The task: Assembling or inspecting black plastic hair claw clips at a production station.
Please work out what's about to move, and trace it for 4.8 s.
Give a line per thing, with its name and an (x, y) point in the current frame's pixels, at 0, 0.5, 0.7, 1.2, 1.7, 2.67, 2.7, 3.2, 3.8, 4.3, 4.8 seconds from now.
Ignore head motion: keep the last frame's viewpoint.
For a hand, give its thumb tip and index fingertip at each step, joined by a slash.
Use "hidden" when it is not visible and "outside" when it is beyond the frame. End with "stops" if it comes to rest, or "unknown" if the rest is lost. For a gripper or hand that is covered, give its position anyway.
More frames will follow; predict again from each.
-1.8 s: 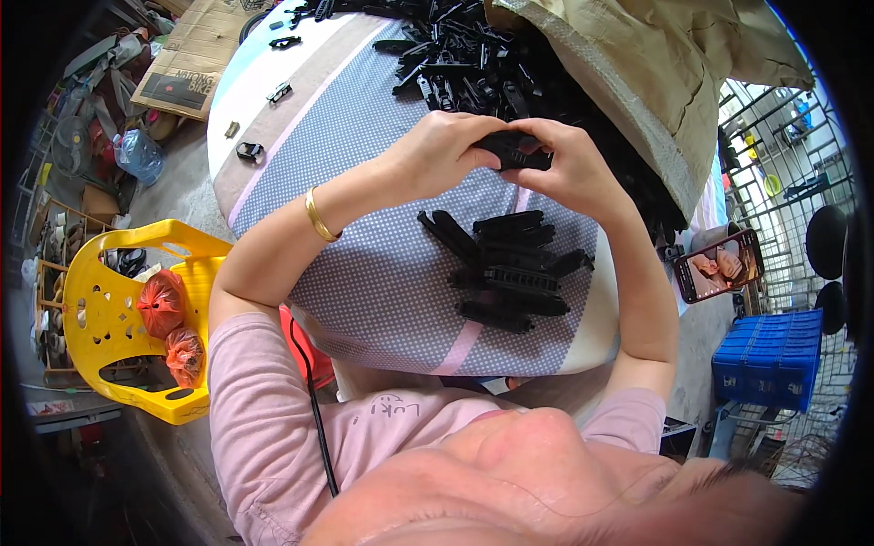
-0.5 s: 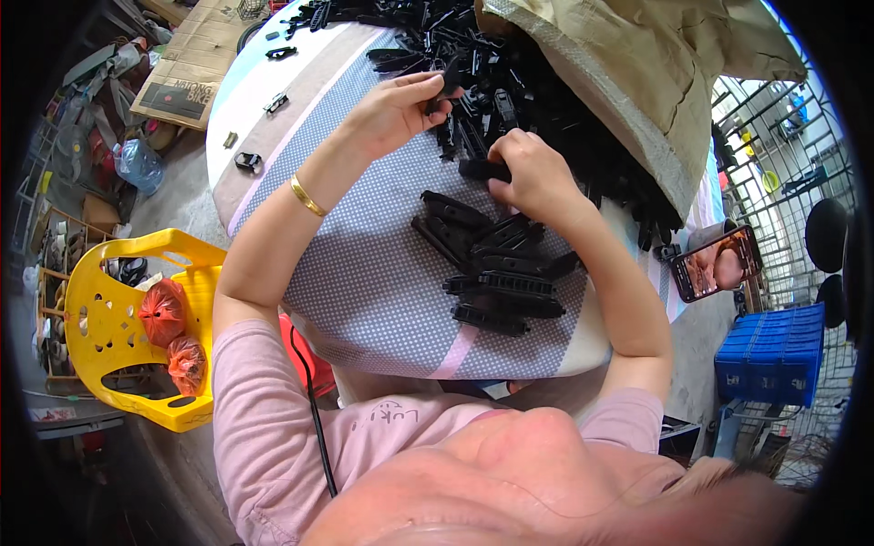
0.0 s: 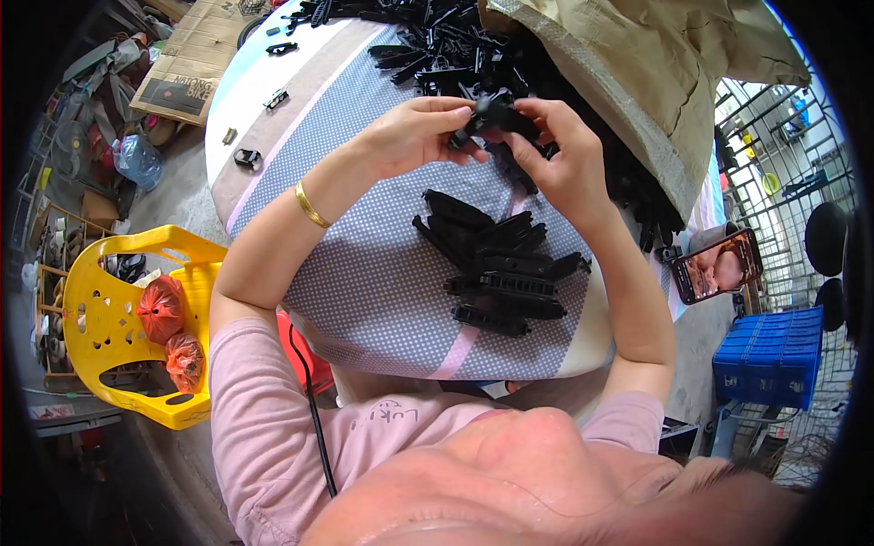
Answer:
black hair clip half: (471, 126) (485, 114) (478, 115) hidden hidden hidden hidden hidden hidden hidden hidden
black hair clip body: (513, 120) (502, 126) (503, 133) (495, 131) (489, 237) stops
black hair clip: hidden hidden hidden hidden hidden (491, 145) (487, 145) (493, 146) (494, 139) (493, 196) (493, 196)
left hand: (468, 108)/(488, 111) (480, 123)/(492, 107) (480, 126)/(491, 103) (477, 136)/(485, 109) (494, 231)/(493, 213) (466, 117)/(470, 124) (468, 116)/(473, 126) (478, 153)/(479, 131) (478, 151)/(487, 127) (441, 82)/(445, 61) (427, 69)/(434, 62)
right hand: (512, 141)/(518, 112) (505, 144)/(511, 112) (501, 149)/(505, 114) (497, 166)/(503, 124) (530, 150)/(527, 139) (518, 152)/(513, 145) (516, 155)/(511, 146) (506, 156)/(511, 124) (506, 165)/(509, 136) (516, 156)/(534, 133) (518, 161)/(500, 147)

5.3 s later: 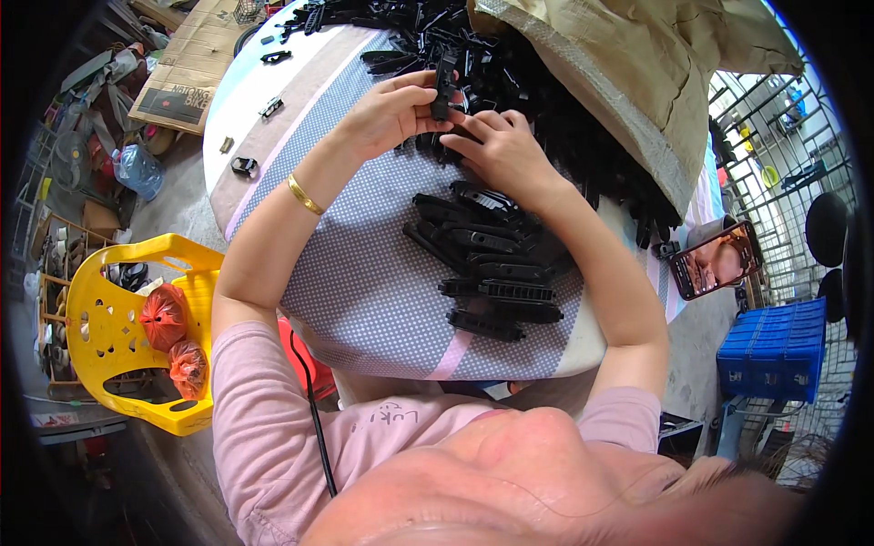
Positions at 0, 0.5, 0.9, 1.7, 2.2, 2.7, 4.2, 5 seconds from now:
black hair clip half: (444, 86) (457, 110) (477, 143) (462, 145) (463, 132) hidden hidden hidden
black hair clip body: hidden (494, 135) (492, 141) (475, 145) (477, 135) (494, 139) hidden hidden
left hand: (432, 87)/(456, 77) (446, 107)/(464, 98) (473, 140)/(488, 132) (461, 123)/(470, 132) (477, 153)/(472, 132) (472, 149)/(487, 118) (523, 166)/(523, 140) (497, 129)/(500, 110)
right hand: (469, 157)/(449, 141) (509, 118)/(503, 95) (493, 132)/(512, 87) (501, 156)/(480, 133) (496, 154)/(477, 119) (498, 165)/(497, 122) (535, 178)/(539, 146) (524, 189)/(530, 165)

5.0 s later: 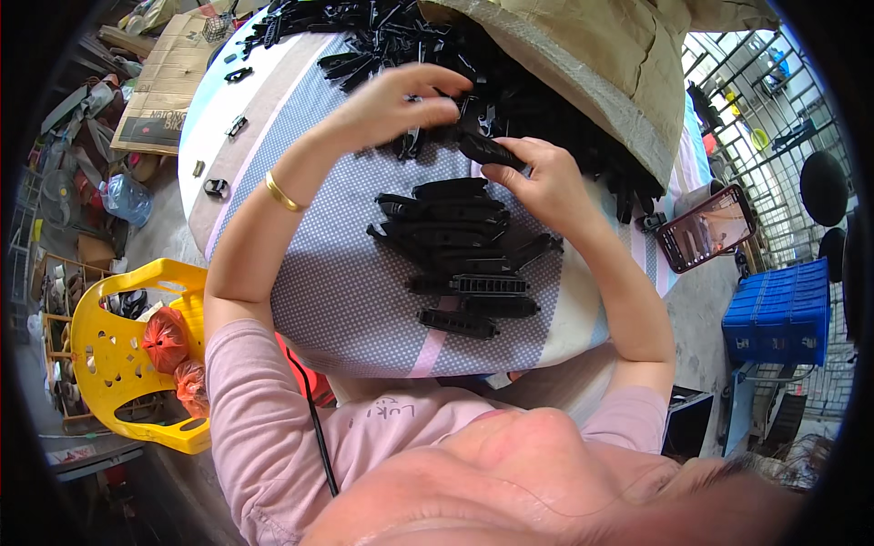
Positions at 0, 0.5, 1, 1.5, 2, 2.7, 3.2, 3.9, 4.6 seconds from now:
black hair clip: (492, 152) (480, 203) (480, 203) (480, 203) (480, 203) hidden hidden hidden hidden
black hair clip half: hidden (423, 120) (453, 113) (474, 129) hidden hidden hidden hidden hidden
black hair clip body: hidden hidden (505, 151) (498, 139) (501, 143) (477, 183) (491, 179) stops
black hair clip half: hidden hidden hidden hidden hidden hidden (431, 94) (452, 87) (489, 115)
black hair clip body: hidden hidden hidden hidden hidden hidden (526, 172) (536, 133) (534, 133)
left hand: (454, 118)/(456, 97) (425, 137)/(411, 113) (452, 115)/(462, 101) (476, 145)/(480, 114) (487, 146)/(492, 124) (425, 104)/(402, 101) (441, 104)/(438, 87) (434, 76)/(440, 78) (496, 144)/(500, 116)
right hand: (490, 176)/(494, 150) (507, 165)/(506, 157) (511, 154)/(508, 137) (490, 153)/(505, 130) (493, 155)/(511, 106) (478, 205)/(487, 182) (519, 184)/(529, 161) (522, 142)/(531, 114) (529, 135)/(537, 102)

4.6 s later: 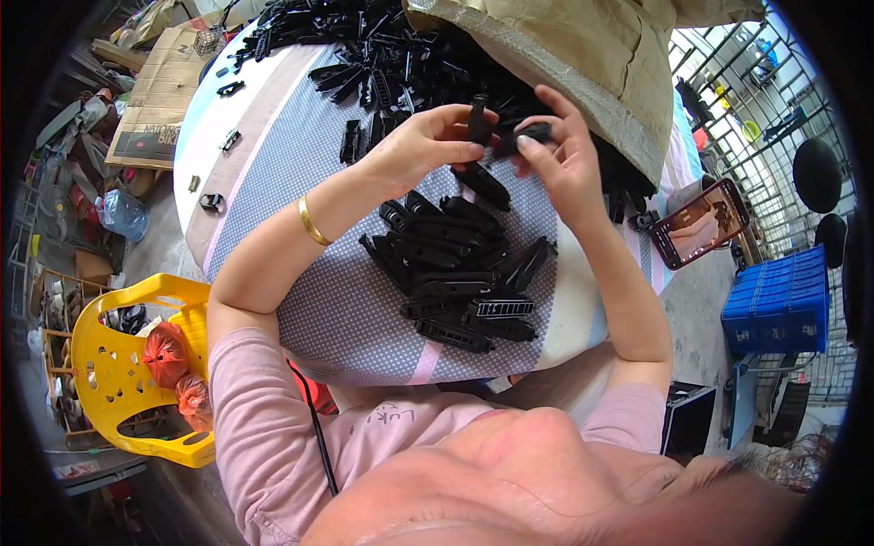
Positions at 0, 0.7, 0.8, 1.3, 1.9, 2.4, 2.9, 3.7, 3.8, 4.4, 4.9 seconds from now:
black hair clip body: (523, 139) (497, 146) (502, 145) (508, 144) (497, 230) stops
black hair clip half: hidden hidden hidden hidden hidden hidden (440, 104) (472, 120) (472, 124) (476, 132) hidden
black hair clip body: hidden hidden hidden hidden hidden (536, 133) (516, 131) (506, 135) (508, 139) (505, 138) (504, 145)
left hand: (485, 151)/(489, 123) (482, 150)/(483, 119) (484, 154)/(493, 124) (488, 157)/(505, 131) (487, 148)/(475, 125) (453, 130)/(442, 89) (436, 110)/(443, 78) (478, 136)/(482, 105) (479, 134)/(482, 111) (478, 138)/(480, 118) (484, 147)/(486, 122)
right hand: (518, 141)/(525, 107) (501, 163)/(503, 129) (496, 165)/(503, 128) (506, 167)/(516, 137) (544, 179)/(563, 164) (528, 151)/(532, 115) (513, 145)/(522, 121) (505, 153)/(519, 125) (507, 153)/(518, 116) (513, 140)/(516, 128) (500, 156)/(530, 104)

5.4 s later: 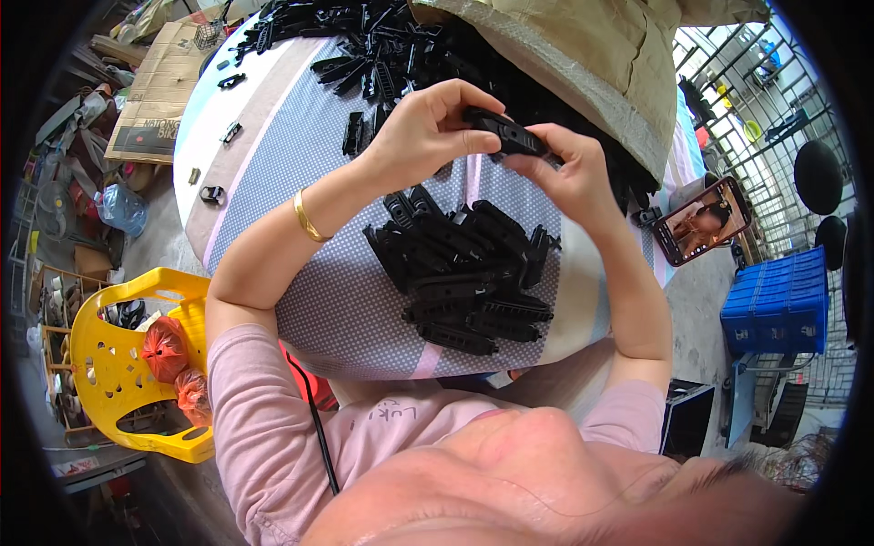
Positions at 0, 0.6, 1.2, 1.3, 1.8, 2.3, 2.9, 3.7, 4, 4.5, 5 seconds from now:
black hair clip body: (508, 134) (519, 218) (519, 218) (519, 218) (519, 218) (519, 218) hidden hidden hidden hidden hidden
black hair clip half: hidden hidden hidden hidden (412, 104) (464, 110) (467, 129) hidden hidden hidden hidden
black hair clip body: hidden hidden (531, 139) (524, 130) (514, 130) (521, 117) (494, 136) (518, 185) (517, 224) hidden hidden
black hair clip half: hidden hidden hidden hidden hidden hidden hidden hidden hidden (405, 78) (495, 117)
black hair clip body: hidden hidden hidden hidden hidden hidden hidden hidden (508, 153) (515, 134) (509, 144)
left hand: (493, 143)/(496, 116) (401, 79)/(402, 66) (411, 90)/(419, 74) (383, 78)/(392, 67) (410, 113)/(408, 99) (471, 121)/(477, 96) (484, 150)/(486, 109) (503, 208)/(520, 168) (406, 95)/(424, 82) (394, 83)/(406, 69) (486, 128)/(494, 125)
right hand: (508, 165)/(513, 140) (536, 152)/(522, 130) (531, 127)/(537, 119) (535, 123)/(534, 118) (520, 143)/(519, 113) (527, 139)/(538, 103) (513, 158)/(504, 127) (545, 174)/(518, 163) (508, 171)/(512, 140) (514, 143)/(507, 121) (516, 156)/(520, 115)

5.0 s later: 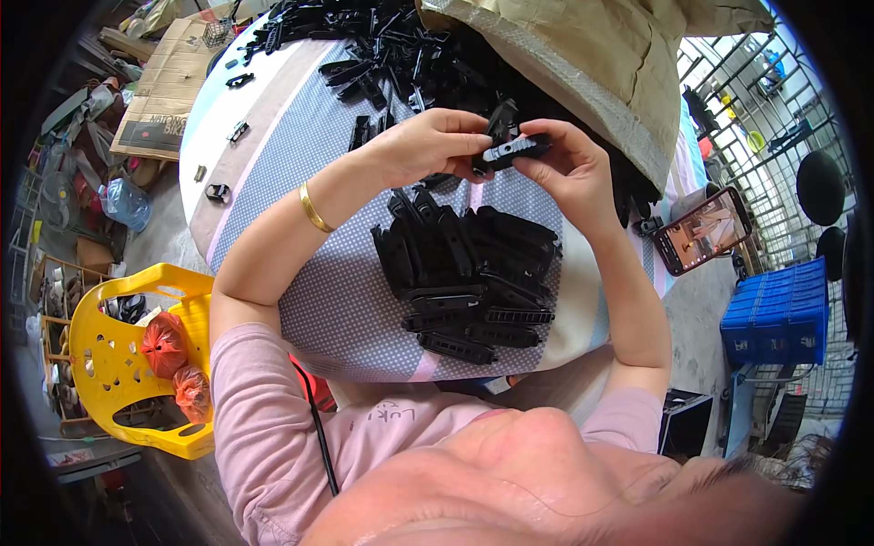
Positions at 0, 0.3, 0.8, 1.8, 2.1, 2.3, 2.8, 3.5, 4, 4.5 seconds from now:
black hair clip body: (513, 152) (508, 151) (505, 165) (475, 196) (475, 196) (475, 196) (475, 196) (475, 196) hidden hidden
black hair clip half: hidden hidden hidden (396, 77) (421, 70) (482, 104) (485, 123) hidden hidden hidden
black hair clip body: hidden hidden hidden (508, 141) (524, 134) (522, 130) (509, 140) (486, 152) (489, 166) (481, 243)
left hand: (491, 135)/(499, 132) (489, 145)/(484, 145) (491, 182)/(498, 148) (395, 83)/(399, 70) (405, 51)/(419, 45) (466, 91)/(483, 85) (497, 138)/(489, 94) (489, 127)/(493, 135) (473, 180)/(492, 141) (467, 275)/(491, 226)
right hand: (520, 163)/(524, 123) (511, 165)/(518, 140) (506, 185)/(512, 150) (517, 151)/(510, 130) (530, 142)/(516, 122) (515, 135)/(525, 105) (505, 153)/(513, 125) (506, 168)/(500, 137) (495, 189)/(494, 144) (471, 165)/(455, 148)

